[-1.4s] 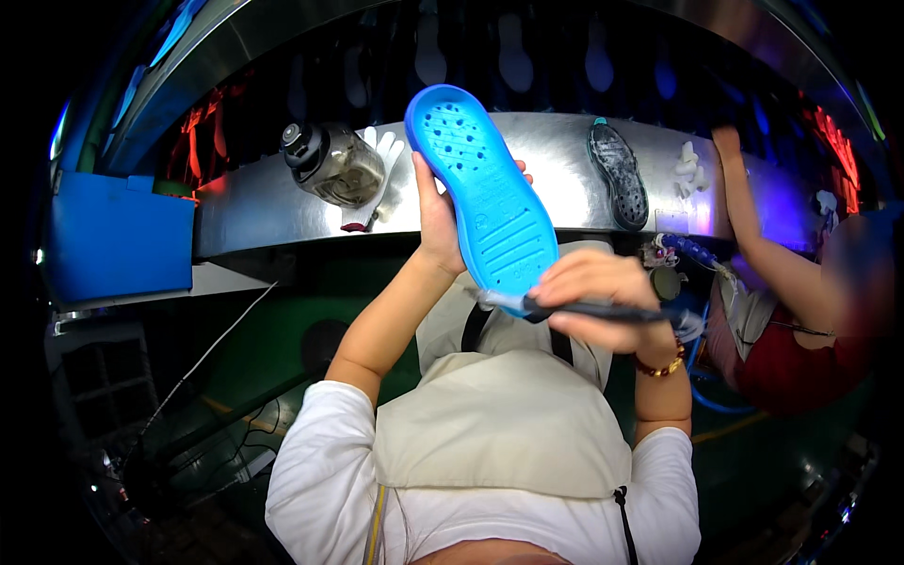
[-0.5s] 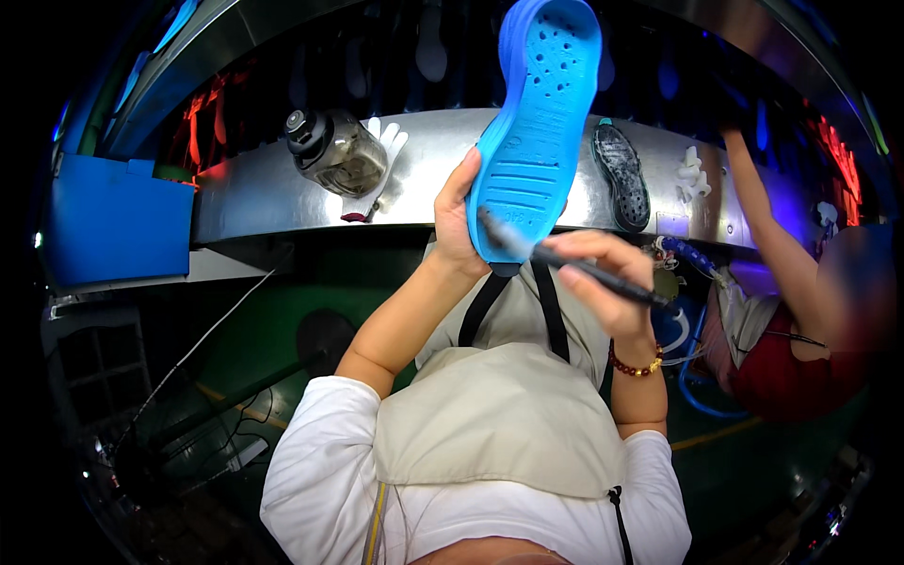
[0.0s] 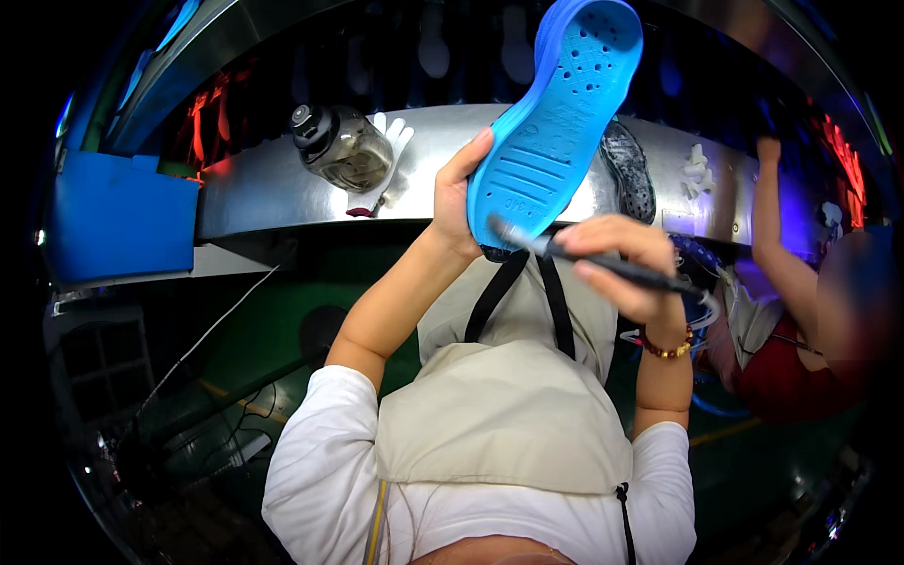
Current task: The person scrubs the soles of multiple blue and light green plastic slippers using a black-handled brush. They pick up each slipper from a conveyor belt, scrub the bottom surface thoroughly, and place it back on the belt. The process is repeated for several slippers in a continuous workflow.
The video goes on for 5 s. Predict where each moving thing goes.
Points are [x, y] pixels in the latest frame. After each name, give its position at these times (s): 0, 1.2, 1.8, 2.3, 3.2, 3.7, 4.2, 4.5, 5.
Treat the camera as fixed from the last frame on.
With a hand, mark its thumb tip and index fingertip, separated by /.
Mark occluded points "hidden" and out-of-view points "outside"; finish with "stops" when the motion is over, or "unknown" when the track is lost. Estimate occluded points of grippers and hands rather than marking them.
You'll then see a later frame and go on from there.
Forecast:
black-handled brush: [590, 258] [625, 257] [595, 230] [619, 191] [664, 234] [687, 225] [682, 224] [667, 230] [671, 233]
blue slipper sole: [555, 127] [534, 238] [557, 200] [540, 198] [553, 24] outside stops
left hand: [484, 133]/[542, 130] [512, 205]/[519, 221] [502, 180]/[539, 191] [497, 187]/[532, 194] [438, 5]/[525, 9] unknown
right hand: [578, 272]/[574, 249] [616, 271]/[603, 251] [590, 232]/[579, 217] [602, 185]/[608, 168] [711, 242]/[679, 226] [708, 231]/[691, 212] [680, 231]/[684, 217] [664, 234]/[666, 221] [676, 238]/[677, 223]

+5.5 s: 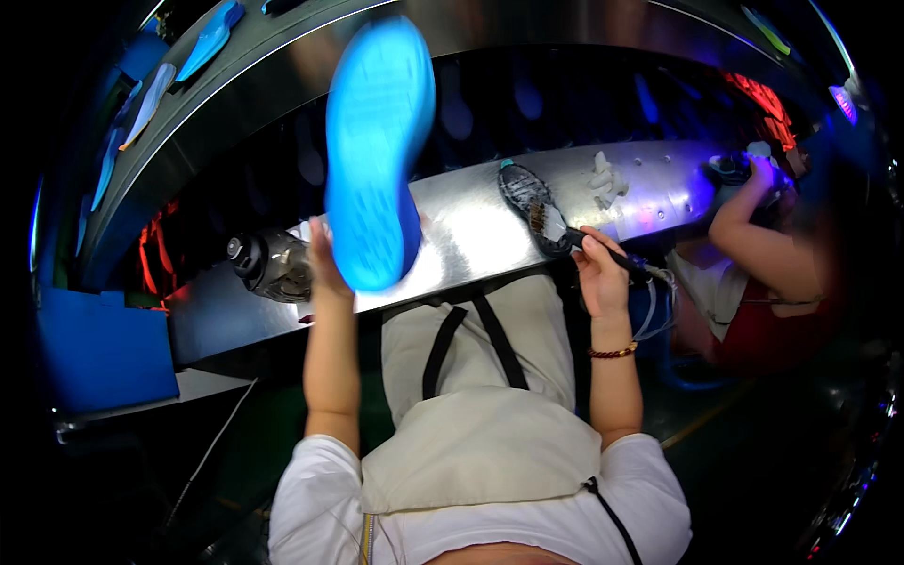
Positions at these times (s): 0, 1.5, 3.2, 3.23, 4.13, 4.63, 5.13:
black-handled brush: [582, 242] [488, 280] [499, 323] [501, 334] [525, 298] [505, 279] [478, 312]
blue slipper sole: [377, 155] [437, 292] [472, 256] [473, 262] [445, 298] [439, 287] [418, 281]
left hand: [332, 217]/[388, 186] [375, 260]/[461, 252] [417, 261]/[458, 256] [420, 262]/[460, 260] [386, 269]/[424, 279] [381, 240]/[454, 232] [348, 242]/[425, 217]
right hand: [587, 241]/[581, 226] [476, 301]/[466, 283] [494, 351]/[479, 335] [492, 355]/[477, 340] [523, 323]/[508, 308] [489, 290]/[484, 276] [473, 329]/[460, 314]

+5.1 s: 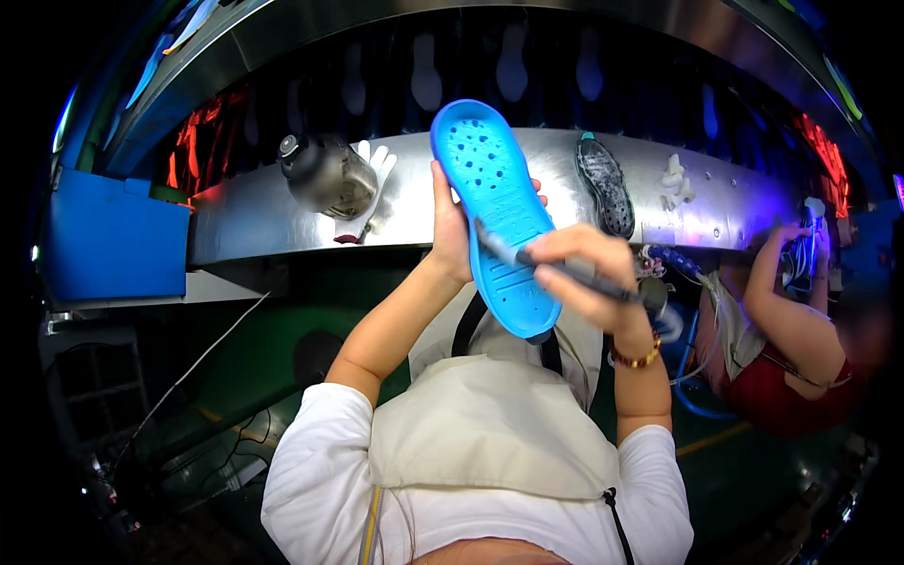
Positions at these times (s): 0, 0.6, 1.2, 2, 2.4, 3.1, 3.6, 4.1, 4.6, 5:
black-handled brush: [558, 264] [574, 277] [547, 311] [585, 332] [605, 310] [593, 275] [581, 238] [567, 243] [655, 215] [665, 113]
blue slipper sole: [497, 219] [475, 179] [511, 156] [551, 266] [528, 272] [523, 232] [541, 204] [527, 189] outside outside
left hand: [428, 162]/[515, 159] [404, 134]/[490, 126] [447, 172]/[509, 155] [526, 229]/[539, 249] [514, 235]/[524, 258] [481, 206]/[510, 219] [489, 189]/[525, 197] [492, 170]/[524, 179] outside outside
right hand: [547, 281]/[540, 261] [569, 291]/[563, 270] [545, 308]/[541, 287] [567, 344]/[551, 332] [586, 324]/[572, 308] [588, 288]/[573, 261] [582, 237]/[574, 223] [557, 235]/[559, 216] [667, 213]/[653, 198] [657, 101]/[708, 72]

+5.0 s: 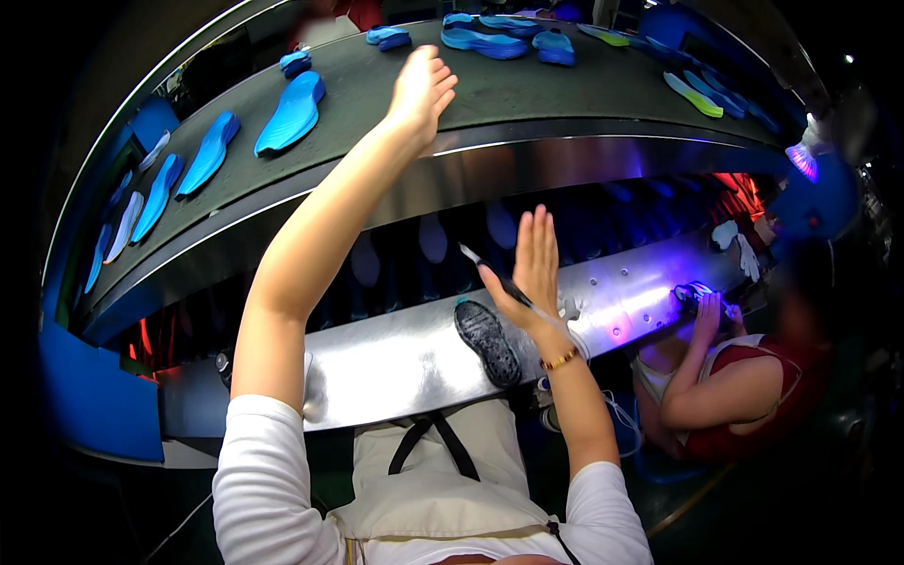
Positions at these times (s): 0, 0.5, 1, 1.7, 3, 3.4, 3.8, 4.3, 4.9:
black-handled brush: [497, 278] [487, 230] [484, 220] [523, 290] [461, 324] [432, 435] [431, 382] [439, 384] [454, 409]
blue slipper sole: [484, 42] [475, 38] [491, 54] [394, 89] [413, 388] [372, 368] [401, 392] [379, 377] [332, 344]
blue slipper sole: [554, 47] [554, 47] [559, 45] [461, 70] [461, 70] [461, 70] hidden hidden hidden
left hand: [432, 50]/[441, 62] [520, 24]/[495, 13] [552, 62]/[534, 56] [399, 109]/[378, 109] [364, 356]/[437, 357] [328, 343]/[389, 338] [350, 353]/[421, 352] [324, 349]/[401, 342] [271, 334]/[352, 304]
right hand: [490, 268]/[531, 216] [487, 215]/[504, 170] [485, 211]/[497, 173] [509, 275]/[517, 256] [449, 322]/[445, 314] [420, 437]/[413, 424] [415, 390]/[407, 374] [426, 402]/[415, 385] [443, 425]/[430, 407]

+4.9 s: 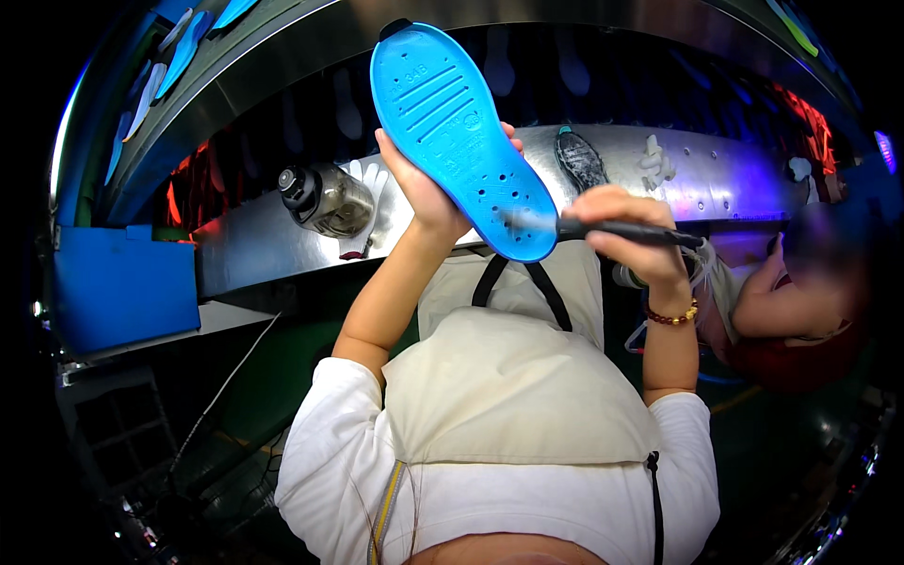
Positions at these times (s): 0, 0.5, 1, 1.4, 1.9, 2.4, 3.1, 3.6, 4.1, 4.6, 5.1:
black-handled brush: [600, 229] [577, 206] [584, 267] [627, 275] [610, 243] [596, 204] [589, 250] [581, 225] [596, 230] [591, 285] [598, 289]
blue slipper sole: [460, 141] [502, 109] [568, 203] [543, 230] [524, 205] [510, 212] [462, 180] [502, 132] [520, 125] [552, 155] [544, 244]
left hand: [369, 137]/[482, 102] [412, 138]/[508, 114] [505, 176]/[542, 188] [507, 194]/[530, 217] [440, 170]/[484, 188] [444, 156]/[530, 157] [379, 145]/[472, 118] [418, 152]/[509, 127] [455, 140]/[521, 128] [479, 139]/[533, 147] [523, 204]/[530, 224]
right hand: [583, 248]/[575, 223] [579, 223]/[564, 199] [576, 282]/[560, 263] [615, 285]/[599, 270] [610, 258]/[600, 237] [573, 211]/[567, 193] [573, 265]/[559, 250] [588, 239]/[574, 217] [582, 249]/[573, 225] [575, 296]/[562, 276] [592, 295]/[574, 285]

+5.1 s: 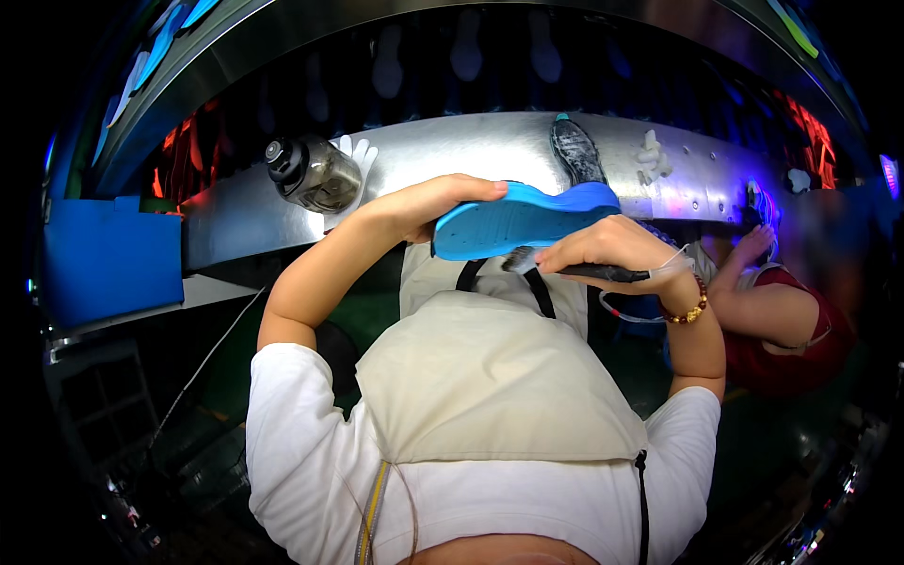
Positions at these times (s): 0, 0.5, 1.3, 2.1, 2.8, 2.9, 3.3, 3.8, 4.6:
black-handled brush: [579, 268] [599, 218] [618, 202] [646, 208] [600, 161] [605, 144] [559, 254] [596, 169] [607, 209]
blue slipper sole: [525, 220] [509, 191] outside outside hidden hidden hidden hidden hidden
blue slipper sole: hidden hidden hidden outside [527, 198] [533, 200] [481, 172] [519, 174] [474, 110]
left hand: [506, 179]/[514, 202] [470, 165]/[495, 180] outside outside [472, 150]/[556, 176] [481, 152]/[564, 178] [432, 137]/[512, 148] [452, 127]/[542, 135] [388, 93]/[497, 72]
right hand: [573, 275]/[554, 264] [582, 236]/[566, 212] [625, 206]/[617, 189] [637, 205]/[636, 187] [600, 158]/[594, 144] [590, 141]/[587, 129] [542, 255]/[535, 238] [575, 184]/[565, 169] [595, 224]/[592, 200]

